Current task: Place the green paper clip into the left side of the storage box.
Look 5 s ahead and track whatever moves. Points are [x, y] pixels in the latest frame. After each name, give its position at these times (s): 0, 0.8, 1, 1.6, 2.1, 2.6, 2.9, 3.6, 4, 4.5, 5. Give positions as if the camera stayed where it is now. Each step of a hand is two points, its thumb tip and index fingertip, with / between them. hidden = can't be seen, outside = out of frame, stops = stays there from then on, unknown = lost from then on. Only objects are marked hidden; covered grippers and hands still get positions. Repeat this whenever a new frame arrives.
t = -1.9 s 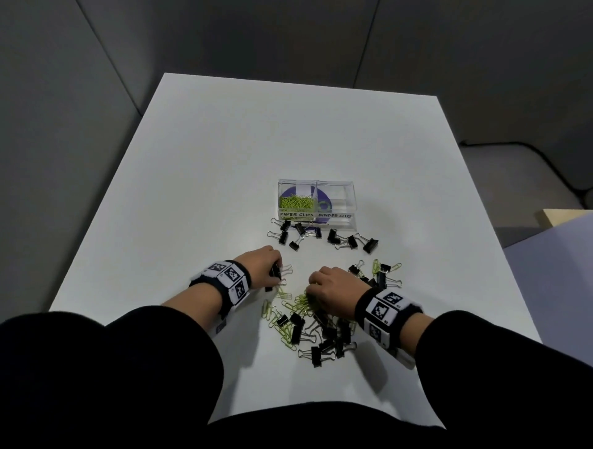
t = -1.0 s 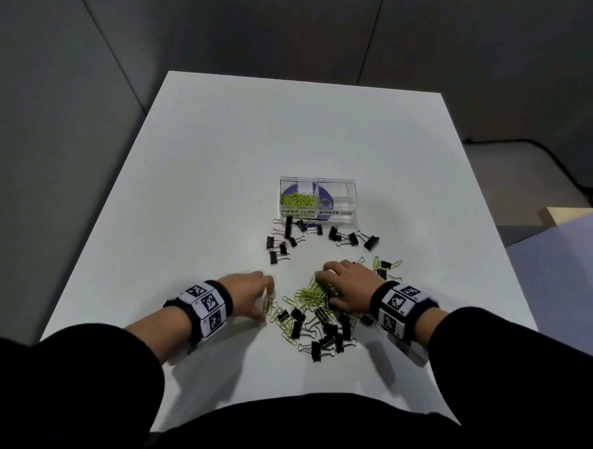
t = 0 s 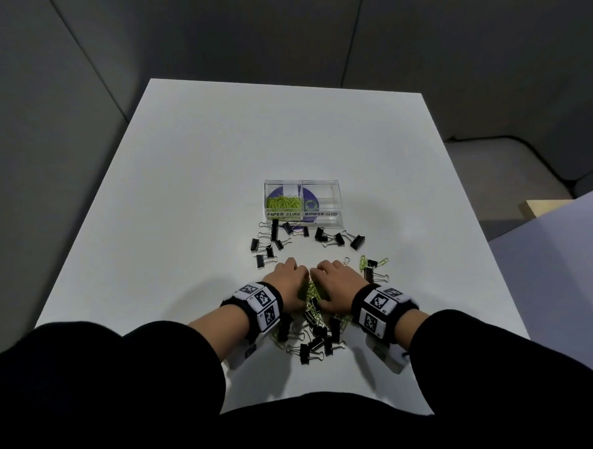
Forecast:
bunch of green paper clips: [309, 289] [302, 287] [302, 288] [292, 284] [290, 238] [288, 275] [283, 259] [265, 177] [286, 198] stops
bunch of green paper clips: [315, 289] [313, 287] [312, 287] [314, 286] [319, 262] [320, 274] [315, 255] [282, 187] [290, 201] stops
left hand: [305, 301]/[305, 273] [297, 289]/[301, 281] [297, 287]/[302, 281] [288, 284]/[297, 278] [284, 236]/[294, 227] [282, 272]/[293, 267] [278, 257]/[288, 251] [269, 180]/[276, 176] [287, 186]/[295, 186] [299, 254]/[304, 248] [289, 272]/[288, 271]
right hand: [317, 298]/[312, 272] [320, 295]/[318, 276] [320, 284]/[317, 274] [318, 283]/[315, 278] [320, 260]/[317, 257] [323, 274]/[319, 272] [319, 260]/[316, 258] [284, 190]/[280, 187] [319, 226]/[311, 228] [320, 279]/[311, 264] [314, 272]/[313, 268]

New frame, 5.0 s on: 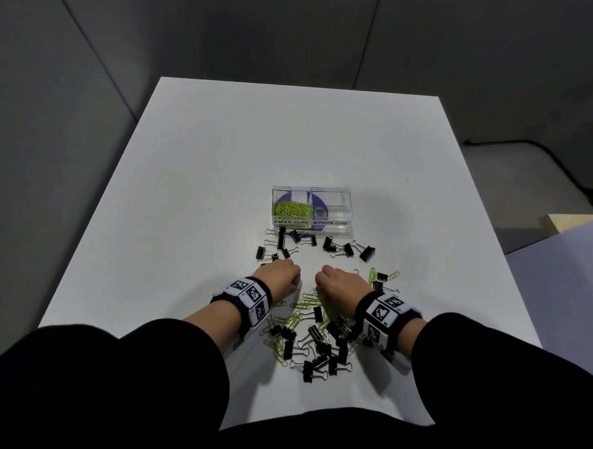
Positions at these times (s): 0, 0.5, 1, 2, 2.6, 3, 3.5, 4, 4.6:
black binder clip: [318, 315] [318, 314] [322, 311] [301, 255] stops
black binder clip: hidden [334, 330] [336, 325] [328, 246] [325, 234] stops
black binder clip: hidden hidden hidden hidden [378, 290] [362, 293] [343, 298] [345, 298] [367, 270]
left hand: [295, 283]/[294, 281] [320, 309]/[320, 297] [327, 320]/[324, 303] [303, 248]/[305, 244] [325, 297]/[324, 270] [322, 291]/[320, 285] [304, 288]/[306, 285] [335, 273]/[314, 289] [350, 284]/[325, 275]
right hand: [321, 284]/[320, 279] [348, 291]/[350, 294] [338, 335]/[336, 311] [334, 251]/[331, 247] [385, 267]/[385, 263] [361, 295]/[366, 281] [357, 297]/[358, 290] [353, 302]/[352, 298] [369, 253]/[370, 265]

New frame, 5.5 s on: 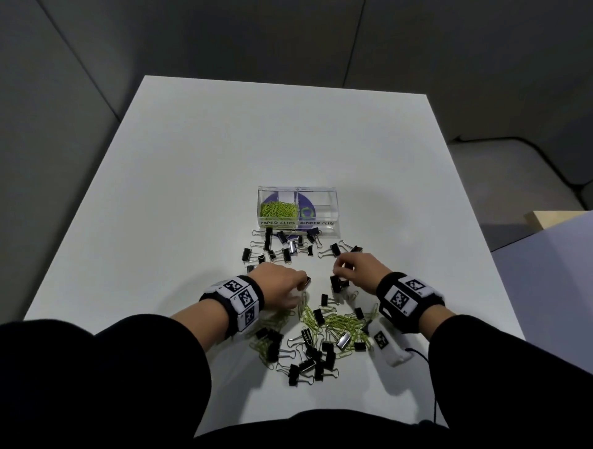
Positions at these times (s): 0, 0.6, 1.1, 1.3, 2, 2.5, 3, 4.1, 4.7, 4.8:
black binder clip: [307, 280] [287, 255] [296, 265] [292, 255] [296, 255] [304, 259] [302, 253] [282, 249] stops
left hand: [303, 291]/[302, 281] [288, 257]/[282, 242] [298, 262]/[294, 247] [290, 250]/[286, 240] [295, 253]/[289, 252] [299, 254]/[294, 253] [298, 251]/[293, 258] [287, 248]/[279, 243] [301, 282]/[295, 279] [296, 283]/[291, 282]
right hand: [334, 267]/[335, 270] [295, 280]/[304, 271] [313, 285]/[315, 268] [312, 279]/[311, 260] [300, 261]/[304, 262] [304, 267]/[308, 268] [304, 258]/[304, 262] [304, 257]/[303, 251] [365, 263]/[368, 266] [361, 271]/[364, 275]

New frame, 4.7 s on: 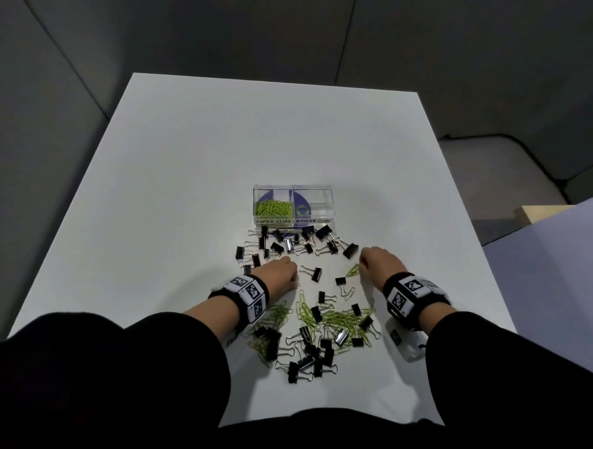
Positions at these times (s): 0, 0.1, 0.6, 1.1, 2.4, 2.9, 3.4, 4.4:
small black binder clip: hidden hidden hidden hidden [265, 308] [274, 270] stops
black binder clip: hidden hidden [313, 314] [314, 311] [319, 286] [323, 263] stops
left hand: [298, 279]/[292, 277] [293, 281]/[288, 280] [257, 288]/[259, 292] [275, 316]/[266, 304] [273, 311]/[271, 295] [284, 272]/[282, 257] [285, 337]/[280, 314] [292, 321]/[274, 317]
right hand: [361, 259]/[364, 262] [357, 267]/[359, 271] [351, 277]/[341, 268] [316, 300]/[311, 287] [314, 294]/[315, 279] [318, 268]/[324, 251] [306, 305]/[308, 292] [308, 326]/[301, 314]

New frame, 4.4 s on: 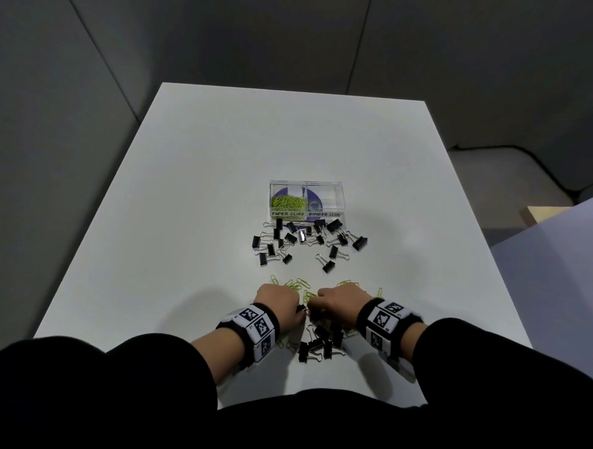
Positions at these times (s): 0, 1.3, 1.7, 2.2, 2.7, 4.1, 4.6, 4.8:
black binder clip: hidden [301, 301] [303, 300] [299, 268] [296, 253] stops
black binder clip: [285, 328] [285, 328] [285, 328] [285, 328] [285, 328] [283, 323] [284, 314] [289, 309]
black binder clip: hidden hidden hidden [364, 296] [364, 296] [353, 303] [354, 304] [356, 295]
left hand: [304, 304]/[286, 301] [296, 276]/[296, 270] [307, 305]/[304, 282] [304, 266]/[301, 256] [277, 264]/[278, 257] [293, 334]/[289, 313] [296, 315]/[289, 306] [302, 312]/[290, 305]
right hand: [319, 309]/[313, 300] [317, 305]/[326, 307] [322, 290]/[324, 288] [331, 252]/[330, 246] [351, 249]/[343, 240] [354, 312]/[354, 297] [351, 314]/[352, 297] [350, 300]/[348, 294]

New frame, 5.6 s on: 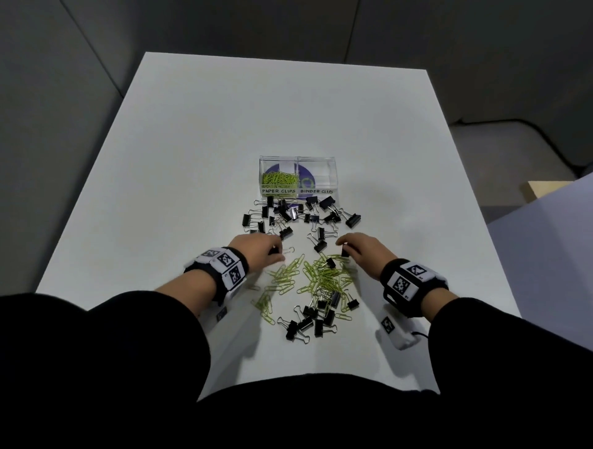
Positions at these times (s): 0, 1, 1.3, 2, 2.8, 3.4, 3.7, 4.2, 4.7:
bunch of black binder clips: [322, 313] [322, 313] [322, 313] [316, 310] [312, 313] [329, 294] [329, 294] [331, 295] [326, 288]
left hand: [287, 254]/[279, 248] [306, 311]/[293, 298] [297, 341]/[297, 308] [292, 306]/[283, 301] [270, 221]/[268, 229] [255, 217]/[260, 225] [260, 252]/[263, 249] [267, 253]/[266, 242] [270, 249]/[266, 250]
right hand: [344, 244]/[337, 242] [334, 274]/[331, 264] [333, 274]/[336, 274] [321, 319]/[322, 301] [316, 328]/[311, 308] [321, 261]/[319, 258] [337, 208]/[335, 211] [325, 290]/[328, 274] [325, 293]/[331, 276]

